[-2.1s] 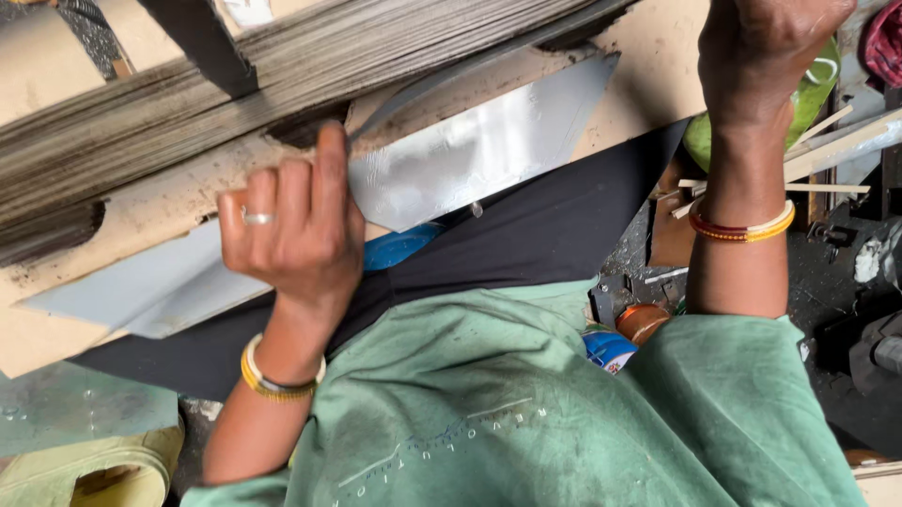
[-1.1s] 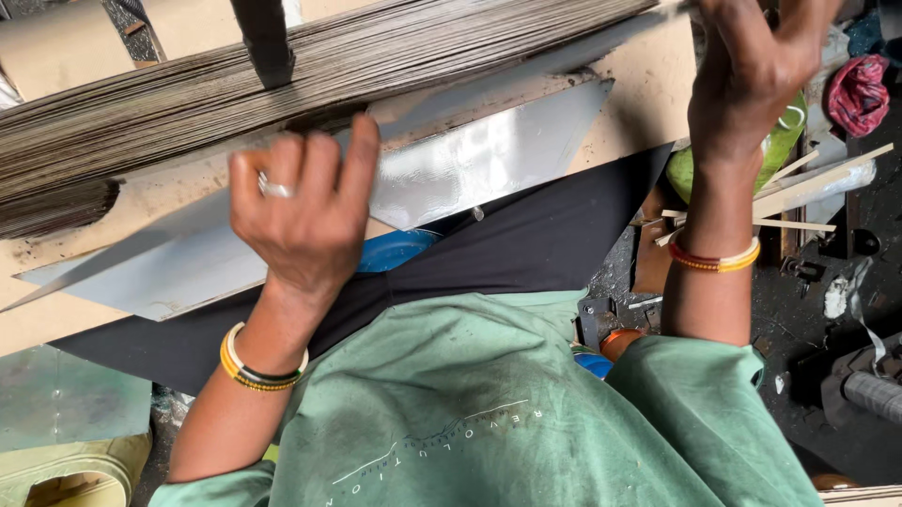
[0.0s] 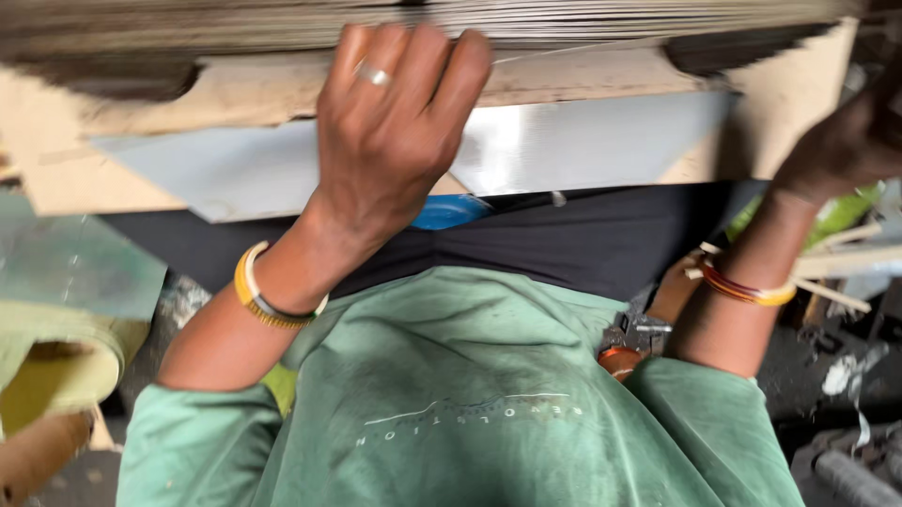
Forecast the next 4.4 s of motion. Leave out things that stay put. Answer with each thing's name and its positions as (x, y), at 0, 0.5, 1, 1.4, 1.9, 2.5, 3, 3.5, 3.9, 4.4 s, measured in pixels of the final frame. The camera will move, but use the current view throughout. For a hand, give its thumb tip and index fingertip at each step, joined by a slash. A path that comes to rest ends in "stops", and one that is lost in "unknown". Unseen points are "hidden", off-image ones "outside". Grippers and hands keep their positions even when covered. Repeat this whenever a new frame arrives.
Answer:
notched thin steel sheet: (496, 61) hidden hidden hidden (375, 92) hidden hidden hidden hidden hidden
notched thin steel sheet: (462, 141) (462, 141) (462, 141) (462, 141) (462, 141) (462, 141) (454, 120) (463, 116) (456, 124) (467, 132)
left hand: (438, 67)/(462, 38) (366, 26)/outside (305, 44)/(295, 8) (220, 44)/(205, 47) (228, 79)/(216, 99) (227, 86)/(215, 79) (437, 179)/(399, 96) (434, 175)/(402, 100) (432, 177)/(391, 96) (401, 171)/(411, 143)

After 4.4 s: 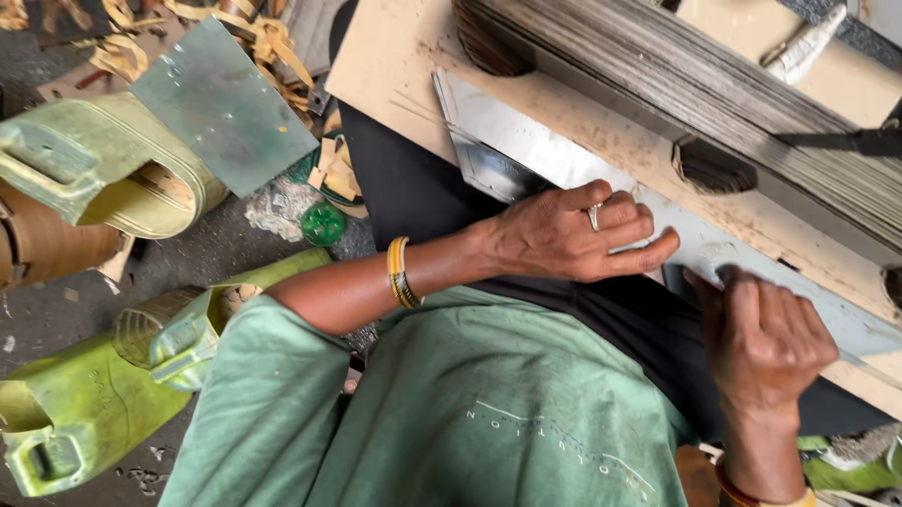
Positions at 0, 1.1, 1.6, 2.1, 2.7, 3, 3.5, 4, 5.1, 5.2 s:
dark knife with wrapped handle: (853, 141) (853, 141) (853, 141) (853, 141) (853, 141) outside (880, 314) (891, 307) outside outside
notched thin steel sheet: (682, 237) (719, 154) (743, 152) (746, 159) (752, 156) (764, 159) (765, 173) (757, 170) hidden hidden
left hand: (627, 238)/(661, 226) outside outside (465, 14)/(456, 3) (731, 141)/(736, 135) (725, 144)/(725, 139) (718, 148)/(720, 148) (718, 146)/(726, 145) (577, 53)/(576, 35) (558, 45)/(555, 25)
right hand: (704, 276)/(738, 290) (743, 198)/(762, 201) (768, 183)/(781, 184) (819, 195)/(863, 192) outside outside (871, 315)/outside (899, 331)/(885, 304) outside outside

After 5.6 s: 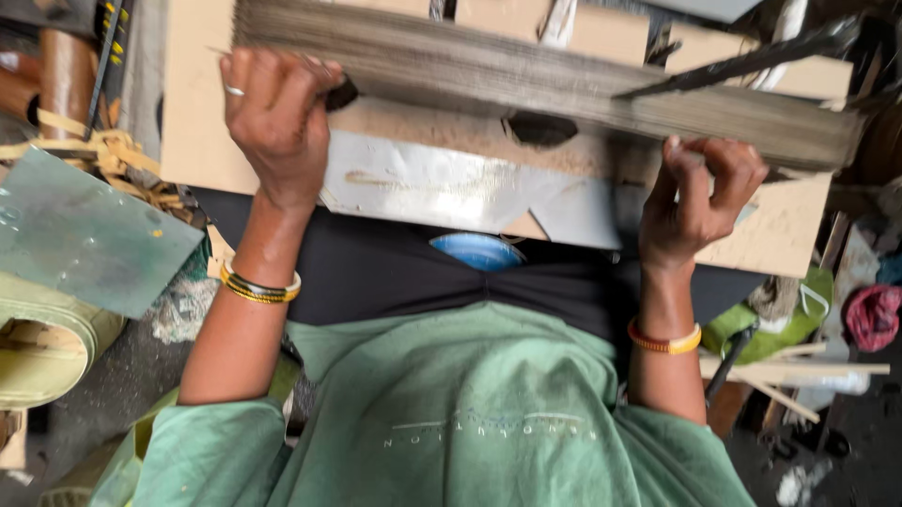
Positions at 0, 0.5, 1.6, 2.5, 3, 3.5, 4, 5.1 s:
notched thin steel sheet: (531, 189) (531, 189) (527, 188) (534, 193) (566, 198) (602, 178) (599, 186) (567, 215)
left hand: (327, 69)/(328, 82) (339, 73)/(344, 91) (502, 232)/(497, 159) (504, 235)/(499, 162) (502, 201)/(534, 191) (560, 168)/(590, 153) (547, 176)/(596, 152) (525, 226)/(534, 199)
right hand: (670, 139)/(675, 157) (675, 141)/(680, 164) (538, 230)/(570, 171) (545, 239)/(573, 179) (610, 233)/(615, 190) unknown

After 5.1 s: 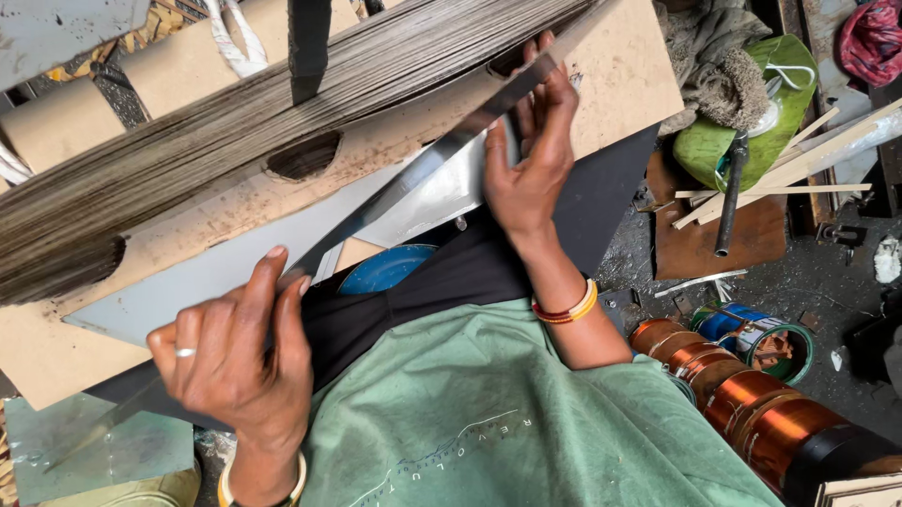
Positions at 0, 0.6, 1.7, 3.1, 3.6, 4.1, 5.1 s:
notched thin steel sheet: (338, 235) (365, 193) (365, 193) (253, 153) (300, 137) (262, 144) hidden
left hand: (303, 274)/(274, 256) (344, 219)/(327, 183) (332, 224)/(327, 192) (218, 176)/(219, 171) (222, 168)/(221, 173) (120, 222)/(90, 220) (144, 272)/(134, 271)
right hand: (505, 111)/(535, 64) (574, 22)/(588, 10) (575, 24)/(606, 42) unknown

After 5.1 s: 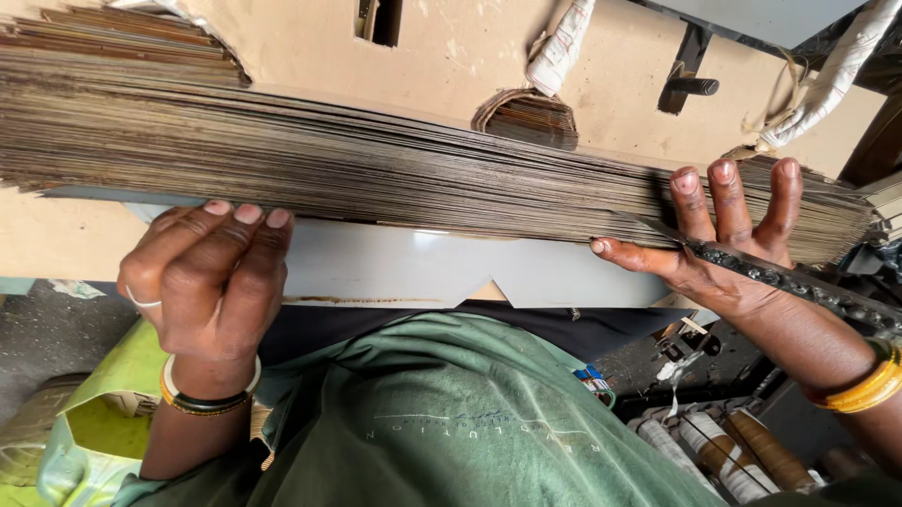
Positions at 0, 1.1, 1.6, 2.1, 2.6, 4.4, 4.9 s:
notched thin steel sheet: (493, 259) (490, 227) (494, 221) (497, 234) (498, 259) (494, 169) (513, 159)
left hand: (279, 208)/(286, 217) (459, 255)/(450, 186) (467, 253)/(446, 184) (458, 261)/(461, 198) (453, 281)/(462, 229) unknown
right hand: (622, 241)/(599, 242) (500, 269)/(535, 211) (498, 261)/(535, 203) (511, 271)/(538, 217) (504, 289)/(565, 250) (582, 236)/(586, 227) (570, 198)/(589, 207)

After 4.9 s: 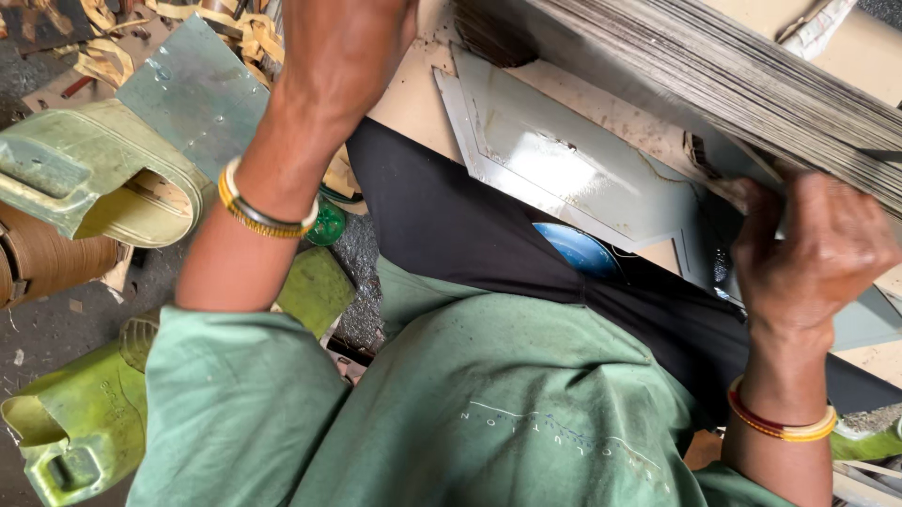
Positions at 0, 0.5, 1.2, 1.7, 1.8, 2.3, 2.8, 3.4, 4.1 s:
notched thin steel sheet: (719, 148) (733, 148) (780, 171) (777, 163) hidden hidden hidden hidden hidden
notched thin steel sheet: (676, 211) (676, 211) (676, 211) (676, 211) (676, 211) (676, 211) (676, 211) (692, 212) (699, 222)
right hand: (769, 200)/(791, 211) (815, 217)/(853, 212) (857, 227)/(869, 232) (831, 208)/(871, 210) (832, 216)/outside (887, 233)/(901, 185) (868, 249)/(897, 224) (686, 261)/(753, 205) (686, 275)/(768, 234)

